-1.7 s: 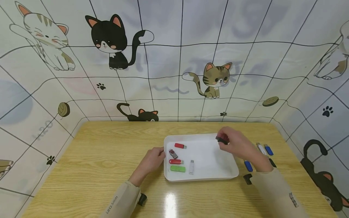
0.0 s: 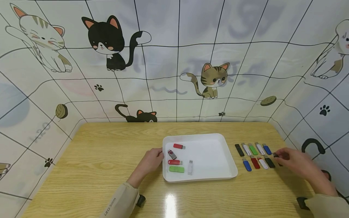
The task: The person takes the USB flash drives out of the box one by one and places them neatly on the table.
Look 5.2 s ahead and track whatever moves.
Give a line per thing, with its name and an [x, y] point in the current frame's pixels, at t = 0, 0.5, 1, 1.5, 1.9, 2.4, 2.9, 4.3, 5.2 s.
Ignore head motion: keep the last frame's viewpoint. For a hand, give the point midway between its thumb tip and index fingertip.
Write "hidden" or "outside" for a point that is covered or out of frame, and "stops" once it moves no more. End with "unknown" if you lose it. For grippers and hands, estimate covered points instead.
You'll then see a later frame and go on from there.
dark red and metal swivel USB flash drive: [172, 154] [172, 154] [172, 154] [172, 154] [172, 154] [172, 154] [172, 154] [173, 152] [204, 144]
right hand: [278, 156] [278, 159] [278, 159] [276, 151] [253, 139] [203, 140] [177, 146] [174, 152] [202, 142]

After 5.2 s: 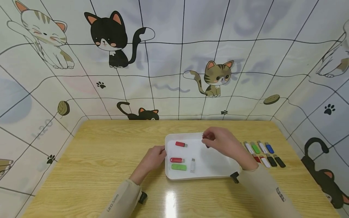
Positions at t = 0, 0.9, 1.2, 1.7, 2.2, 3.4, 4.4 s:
dark red and metal swivel USB flash drive: [207, 142] [241, 154] [248, 163] [255, 175] [256, 179] stops
right hand: [205, 141] [238, 152] [246, 160] [254, 171] [254, 176] [206, 159] [197, 164]

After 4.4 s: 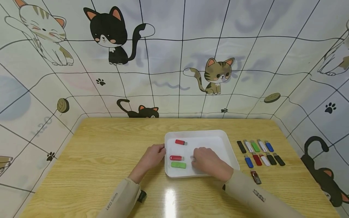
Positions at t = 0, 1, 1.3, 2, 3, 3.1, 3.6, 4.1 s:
white USB flash drive: [193, 162] [195, 158] [202, 154] [239, 156] [268, 175] [268, 176] [268, 177] [266, 174]
right hand: [197, 162] [197, 158] [203, 155] [238, 156] [266, 170] [266, 171] [265, 172] [261, 163]

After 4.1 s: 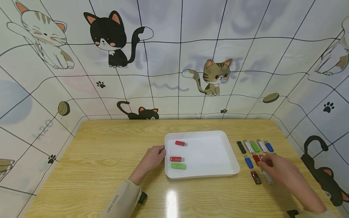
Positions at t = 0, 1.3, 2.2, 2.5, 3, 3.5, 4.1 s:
red rectangular USB flash drive: [181, 144] [181, 144] [178, 146] [183, 148] [186, 148] [185, 149] [184, 144]
right hand: [261, 163] [185, 144] [179, 148] [182, 149] [186, 146] stops

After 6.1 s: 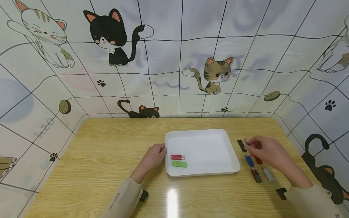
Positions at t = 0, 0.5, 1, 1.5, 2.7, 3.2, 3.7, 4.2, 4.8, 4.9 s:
red rectangular USB flash drive: [251, 148] [268, 160] [278, 170] [279, 175] hidden [277, 174] stops
red rounded USB flash drive: [177, 157] [177, 157] [177, 157] [177, 157] [177, 157] [177, 157] [177, 157] [176, 157] [190, 155] [192, 154]
right hand: [248, 147] [267, 157] [276, 166] [277, 171] [242, 147] [202, 151] [184, 155] [177, 157] [192, 155] [195, 155]

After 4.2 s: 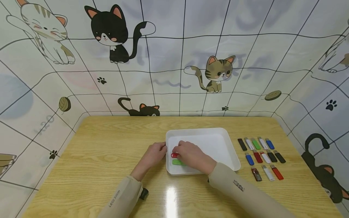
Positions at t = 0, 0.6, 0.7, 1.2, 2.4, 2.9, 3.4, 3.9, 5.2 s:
red rounded USB flash drive: [176, 155] [190, 153] [193, 153] [196, 154] [203, 149] [223, 145] [244, 147] [262, 149] [286, 172]
right hand: [177, 155] [193, 154] [195, 154] [200, 151] [204, 152] [222, 148] [241, 149] [259, 152] [284, 170]

